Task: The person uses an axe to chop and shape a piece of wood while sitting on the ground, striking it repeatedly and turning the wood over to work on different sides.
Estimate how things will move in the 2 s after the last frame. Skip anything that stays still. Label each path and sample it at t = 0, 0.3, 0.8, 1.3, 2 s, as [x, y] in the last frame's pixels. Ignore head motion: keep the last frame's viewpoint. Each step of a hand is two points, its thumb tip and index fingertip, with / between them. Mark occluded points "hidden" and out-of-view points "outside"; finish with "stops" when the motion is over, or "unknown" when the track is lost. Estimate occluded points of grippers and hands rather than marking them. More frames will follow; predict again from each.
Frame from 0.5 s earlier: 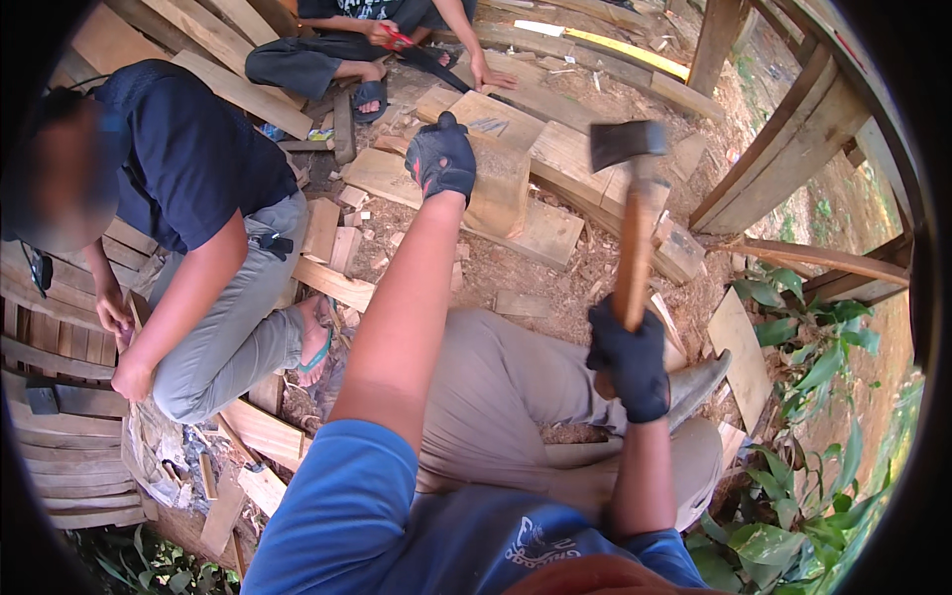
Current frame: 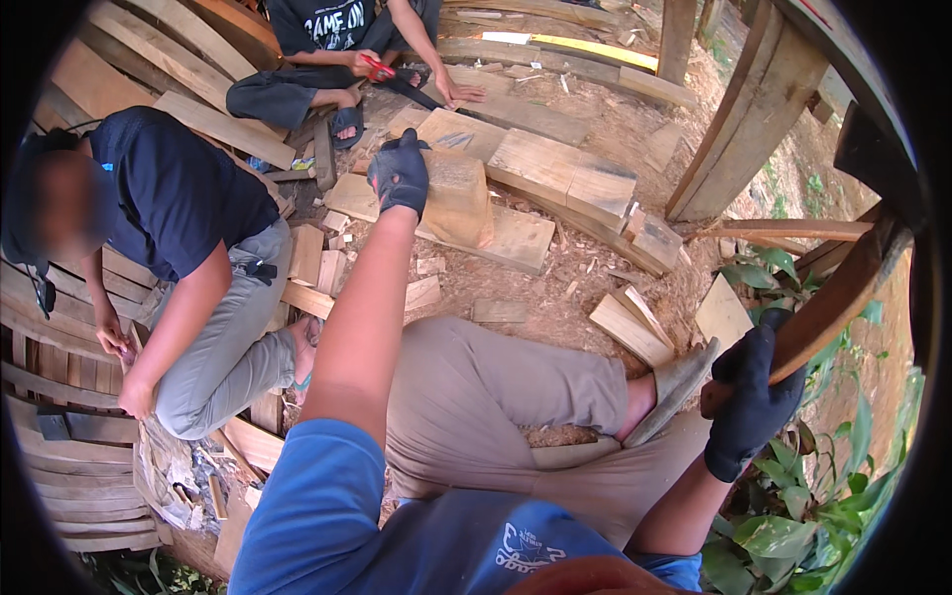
axe with wooden handle: [836, 302] [856, 340] [863, 301] [523, 247] [518, 254]
right hand: [755, 334]/[766, 315] [769, 353]/[779, 331] [791, 294]/[785, 262] [510, 291]/[519, 300] [505, 300]/[512, 310]

